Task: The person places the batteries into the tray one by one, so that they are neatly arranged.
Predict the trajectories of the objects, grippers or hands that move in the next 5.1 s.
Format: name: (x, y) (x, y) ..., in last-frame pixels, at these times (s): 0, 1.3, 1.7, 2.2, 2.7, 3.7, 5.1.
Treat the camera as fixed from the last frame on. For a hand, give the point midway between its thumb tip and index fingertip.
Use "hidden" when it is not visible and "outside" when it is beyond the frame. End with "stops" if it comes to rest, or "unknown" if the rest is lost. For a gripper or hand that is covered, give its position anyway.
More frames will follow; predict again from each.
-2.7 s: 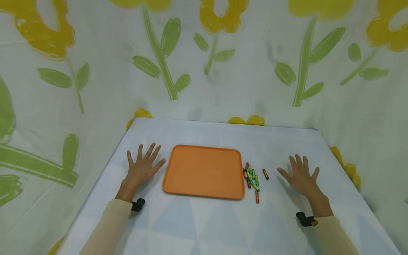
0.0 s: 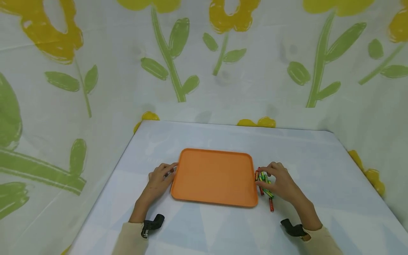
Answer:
red and black battery: (256, 176) (224, 176) (217, 175) (208, 174) (200, 175) (182, 173) (182, 172)
right hand: (257, 179) (223, 180) (217, 179) (208, 178) (198, 178) (181, 176) (196, 177)

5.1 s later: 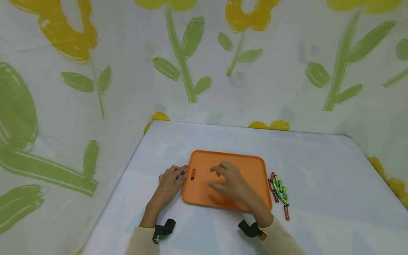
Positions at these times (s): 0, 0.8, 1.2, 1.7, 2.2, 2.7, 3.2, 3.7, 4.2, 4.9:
red and black battery: (286, 212) (286, 212) (286, 212) (289, 211) (283, 205) (264, 192) (243, 183) (225, 181) (216, 179) (206, 178)
right hand: (209, 181) (276, 201) (286, 213) (287, 215) (281, 209) (263, 197) (241, 188) (223, 185) (213, 183) (203, 181)

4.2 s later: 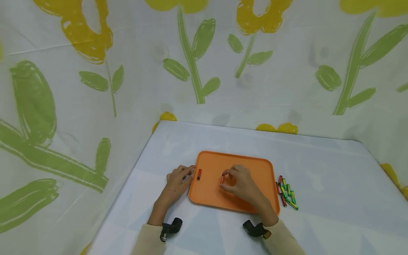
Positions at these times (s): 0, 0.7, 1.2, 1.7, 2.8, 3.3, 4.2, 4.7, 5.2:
red and black battery: (222, 180) (212, 179) (205, 176) stops
red and black battery: (278, 188) (278, 188) (278, 188) (278, 188) (278, 188) (278, 188) (280, 186) (268, 185) (253, 184)
right hand: (220, 183) (210, 181) (203, 179) (200, 178) (253, 184) (279, 188) (279, 189) (268, 188) (252, 187)

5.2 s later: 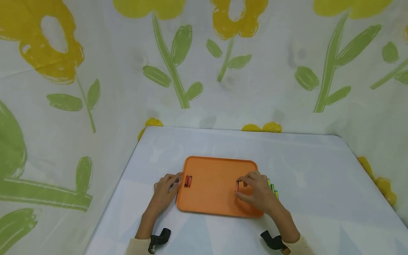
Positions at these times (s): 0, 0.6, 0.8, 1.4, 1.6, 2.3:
red and black battery: (237, 187) (220, 185) (216, 185) (207, 184) (204, 183) (197, 183)
right hand: (236, 191) (218, 188) (214, 188) (205, 187) (202, 187) (194, 185)

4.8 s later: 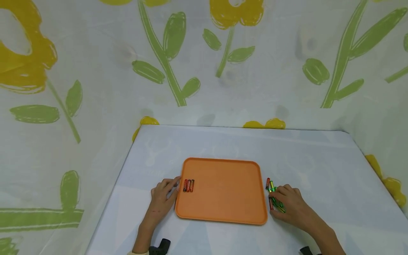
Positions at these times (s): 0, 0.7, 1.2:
red and black battery: (271, 203) (248, 197) (227, 196)
right hand: (269, 205) (246, 200) (227, 199)

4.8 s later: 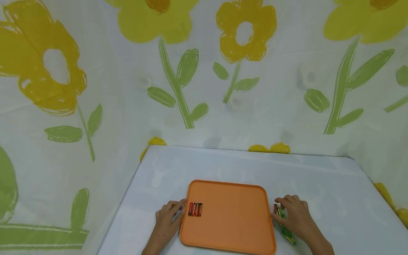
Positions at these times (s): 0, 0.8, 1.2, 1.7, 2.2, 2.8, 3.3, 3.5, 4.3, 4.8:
red and black battery: (275, 210) (275, 209) (263, 211) (243, 217) (232, 217) (221, 216) (213, 213) (210, 211) (203, 210) (202, 209)
right hand: (271, 210) (272, 213) (261, 215) (242, 221) (229, 221) (218, 220) (210, 217) (207, 215) (201, 213) (205, 214)

